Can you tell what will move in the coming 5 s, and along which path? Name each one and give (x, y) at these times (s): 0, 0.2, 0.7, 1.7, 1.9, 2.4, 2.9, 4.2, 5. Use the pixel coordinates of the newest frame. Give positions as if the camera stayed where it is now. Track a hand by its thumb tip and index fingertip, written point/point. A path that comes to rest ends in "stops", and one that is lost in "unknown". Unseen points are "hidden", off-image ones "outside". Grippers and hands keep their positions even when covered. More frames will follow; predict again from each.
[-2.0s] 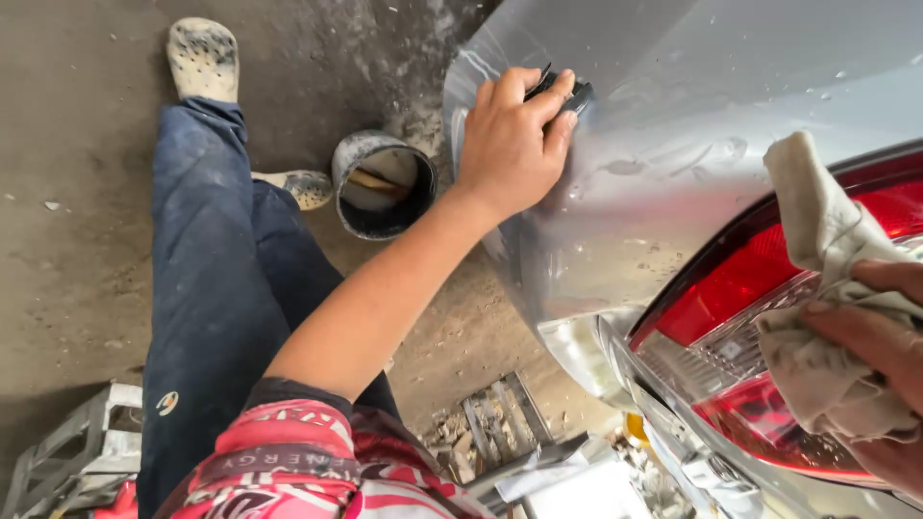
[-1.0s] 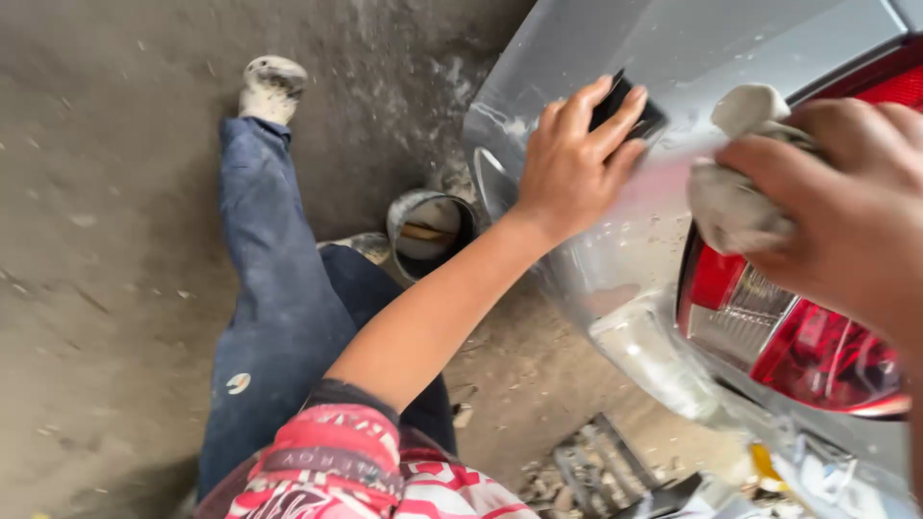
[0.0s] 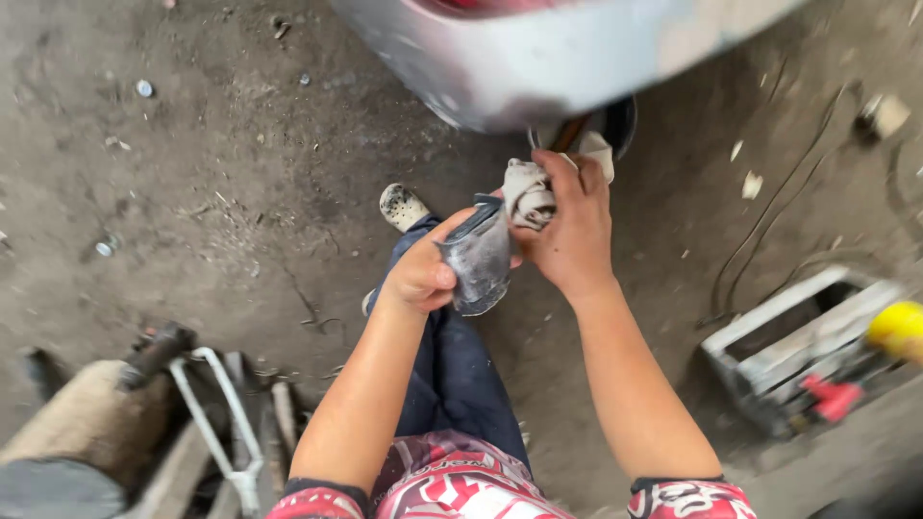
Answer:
black sanding block with sandpaper: (479, 257) (535, 294) (527, 284) (507, 184) (526, 180) (511, 175) (506, 186) (443, 181) (409, 148)
beige cloth rag: (537, 187) (565, 253) (504, 229) (556, 157) (563, 161) (581, 187) (530, 162) (520, 129) (506, 133)
left hand: (447, 274)/(498, 211) (518, 302)/(551, 256) (503, 309)/(509, 251) (493, 188)/(552, 165) (532, 169)/(542, 161) (560, 186)/(571, 178) (499, 155)/(516, 146) (473, 109)/(496, 118) (481, 111)/(495, 135)
right hand: (509, 221)/(534, 158) (553, 303)/(595, 232) (504, 321)/(551, 294) (498, 178)/(529, 184) (502, 174)/(539, 181) (492, 161)/(532, 182) (479, 160)/(515, 187) (412, 143)/(432, 178) (397, 126)/(423, 178)

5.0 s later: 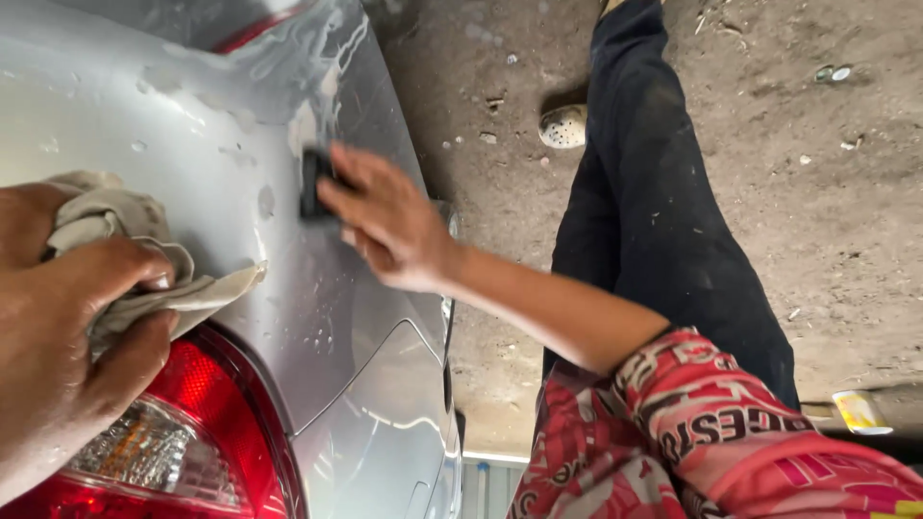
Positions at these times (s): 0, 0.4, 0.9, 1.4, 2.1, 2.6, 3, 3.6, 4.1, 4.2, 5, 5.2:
black sanding block with sandpaper: (323, 185) (321, 88) (310, 119) (303, 144) (296, 203) (296, 197) (299, 123) (338, 80) (313, 120) (326, 79) (317, 170) (313, 133)
beige cloth rag: (133, 257) (111, 232) (130, 250) (87, 252) (97, 255) (102, 250) (98, 248) (101, 236) (102, 250) (98, 230) (103, 229) (94, 238)
left hand: (159, 312)/(153, 253) (157, 297)/(148, 248) (154, 310)/(150, 270) (132, 296)/(133, 251) (148, 312)/(127, 258) (146, 313)/(123, 242) (143, 309)/(126, 253) (145, 314)/(128, 248) (148, 314)/(134, 250) (151, 304)/(135, 249) (146, 307)/(132, 247) (143, 296)/(123, 233)
right hand: (333, 196)/(319, 152) (328, 165)/(304, 109) (325, 164)/(298, 116) (314, 207)/(311, 133) (324, 217)/(307, 161) (324, 227)/(307, 170) (325, 168)/(311, 105) (337, 122)/(324, 63) (330, 141)/(320, 81) (332, 139)/(323, 76) (337, 204)/(330, 146) (329, 191)/(323, 128)

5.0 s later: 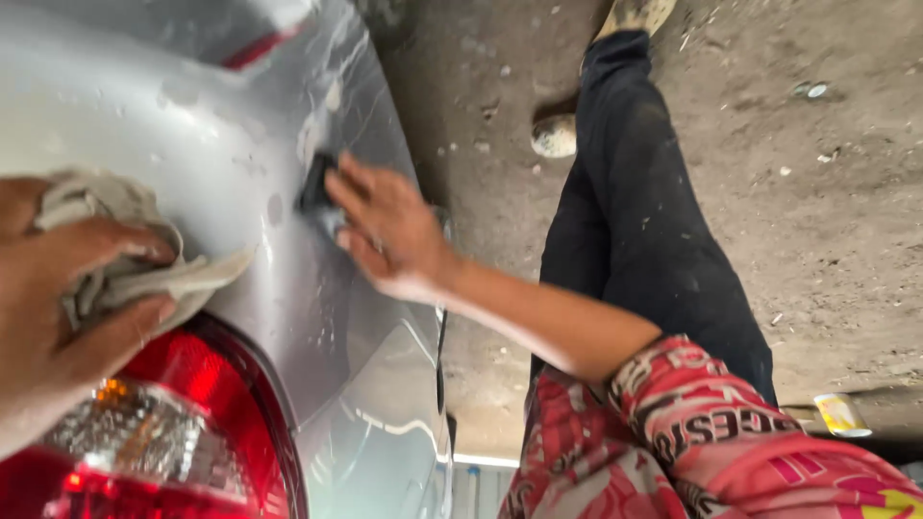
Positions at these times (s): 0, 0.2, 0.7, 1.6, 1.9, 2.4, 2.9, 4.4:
black sanding block with sandpaper: (323, 192) (319, 158) (326, 164) (322, 202) (337, 199) (321, 138) (326, 223) (299, 264)
beige cloth rag: (123, 248) (117, 257) (124, 255) (112, 251) (113, 253) (101, 252) (96, 262) (206, 314)
left hand: (161, 321)/(149, 265) (160, 311)/(142, 252) (163, 315)/(149, 256) (150, 305)/(137, 254) (147, 304)/(136, 247) (141, 299)/(139, 255) (139, 303)/(137, 260) (204, 364)/(178, 336)
right hand: (340, 222)/(336, 170) (333, 211)/(329, 153) (338, 201)/(331, 146) (340, 223)/(333, 169) (343, 222)/(336, 166) (336, 204)/(332, 151) (336, 228)/(326, 189) (313, 250)/(276, 249)

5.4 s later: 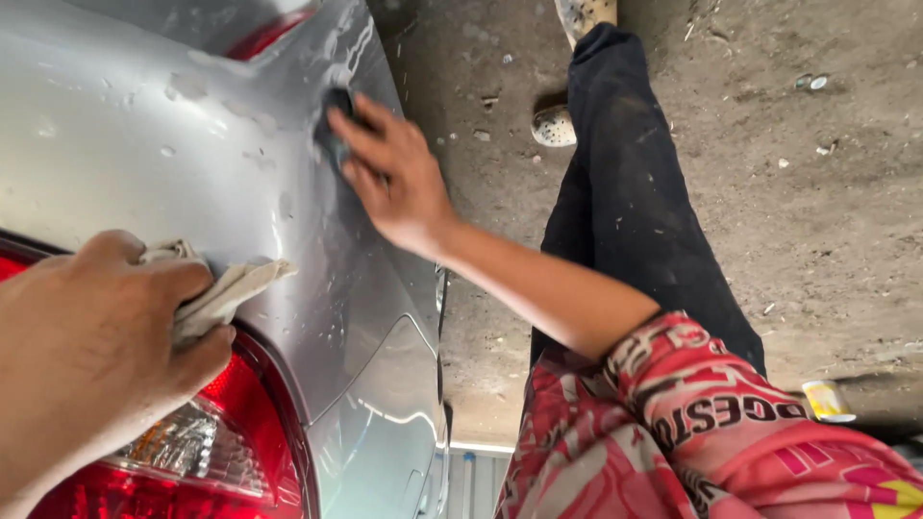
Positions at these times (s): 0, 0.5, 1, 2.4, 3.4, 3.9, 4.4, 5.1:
black sanding block with sandpaper: (337, 127) (346, 195) (348, 108) (375, 76) (365, 73) (347, 121) (345, 95) (337, 117)
beige cloth rag: (213, 288) (211, 290) (212, 263) (216, 147) (107, 37) outside outside outside
left hand: (223, 333)/(188, 317) (224, 329)/(190, 307) (228, 319)/(201, 271) (202, 253)/(253, 166) (154, 99)/(74, 18) (84, 70)/(33, 2) (86, 50)/outside (98, 40)/outside
right hand: (353, 187)/(334, 143) (351, 211)/(335, 168) (352, 171)/(340, 122) (369, 109)/(374, 52) (355, 116)/(354, 68) (357, 151)/(345, 101) (350, 138)/(344, 84) (352, 155)/(341, 99)

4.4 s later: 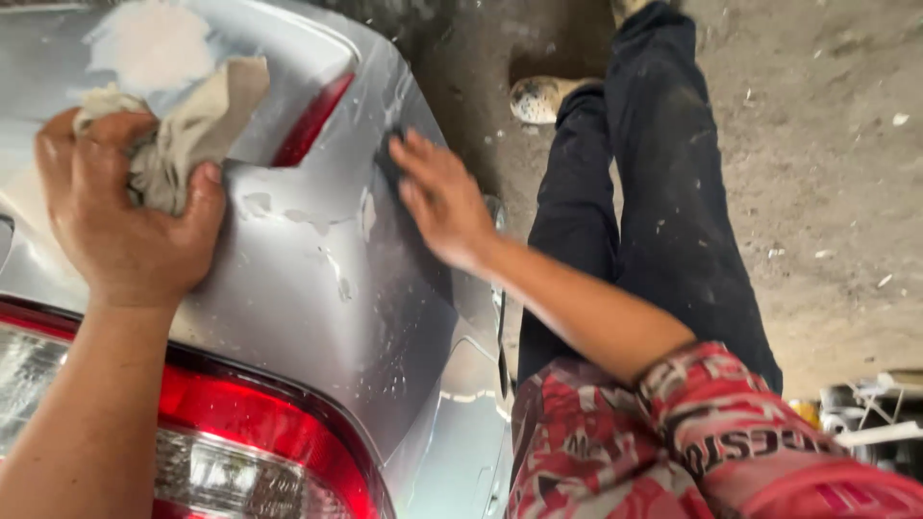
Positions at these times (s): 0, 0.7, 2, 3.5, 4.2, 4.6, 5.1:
black sanding block with sandpaper: (394, 161) (388, 188) (388, 138) (392, 149) (395, 125) (399, 115) (398, 139)
beige cloth rag: (176, 141) (173, 129) (169, 115) (177, 128) (177, 119) stops
left hand: (179, 186)/(142, 149) (186, 177)/(145, 142) (187, 167)/(148, 136) (196, 168)/(156, 131) (185, 177)/(150, 137) (184, 170)/(149, 131) (186, 176)/(150, 140)
right hand: (402, 198)/(392, 154) (406, 219)/(390, 173) (402, 164)/(382, 121) (379, 172)/(378, 128) (399, 153)/(387, 120) (398, 149)/(387, 112) (400, 164)/(388, 130)

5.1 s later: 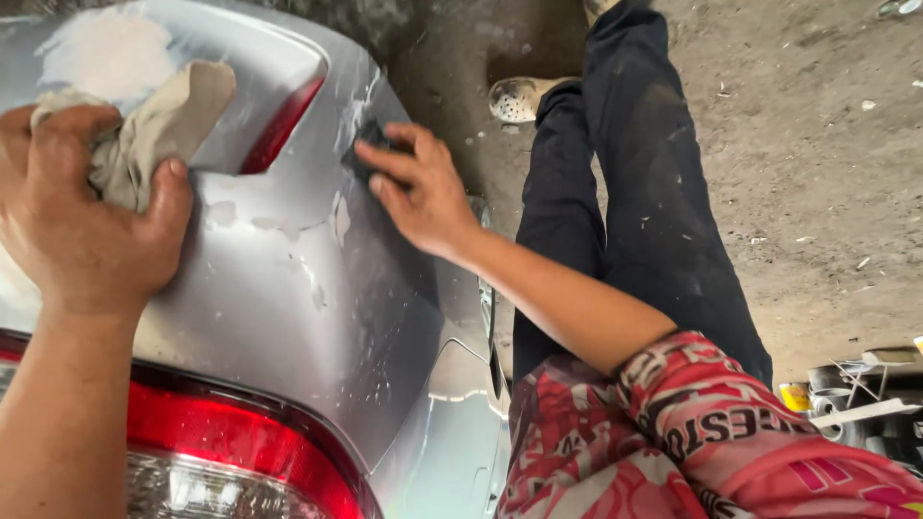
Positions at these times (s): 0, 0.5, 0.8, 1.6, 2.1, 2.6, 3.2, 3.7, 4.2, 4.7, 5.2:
black sanding block with sandpaper: (371, 153) (373, 151) (374, 147) (364, 126) (358, 161) (368, 146) (367, 154) (373, 216) (369, 211) (379, 224) (373, 271)
beige cloth rag: (144, 141) (141, 142) (144, 144) (140, 137) (145, 142) (141, 142) (149, 129) (213, 175) (293, 355) (309, 365) (316, 379)
left hand: (153, 196)/(114, 161) (149, 185)/(108, 149) (164, 182)/(112, 153) (159, 206)/(116, 174) (152, 196)/(112, 162) (151, 190)/(111, 151) (152, 181)/(114, 143) (240, 220)/(187, 186) (297, 430)/(264, 399) (303, 432)/(325, 380) (318, 419)/(318, 376)
right hand: (374, 177)/(360, 144) (371, 180)/(358, 144) (373, 178)/(359, 142) (376, 163)/(356, 128) (368, 184)/(353, 148) (373, 174)/(363, 137) (379, 199)/(365, 162) (377, 239)/(368, 200) (370, 249)/(361, 206) (379, 256)/(370, 218) (395, 285)/(378, 273)

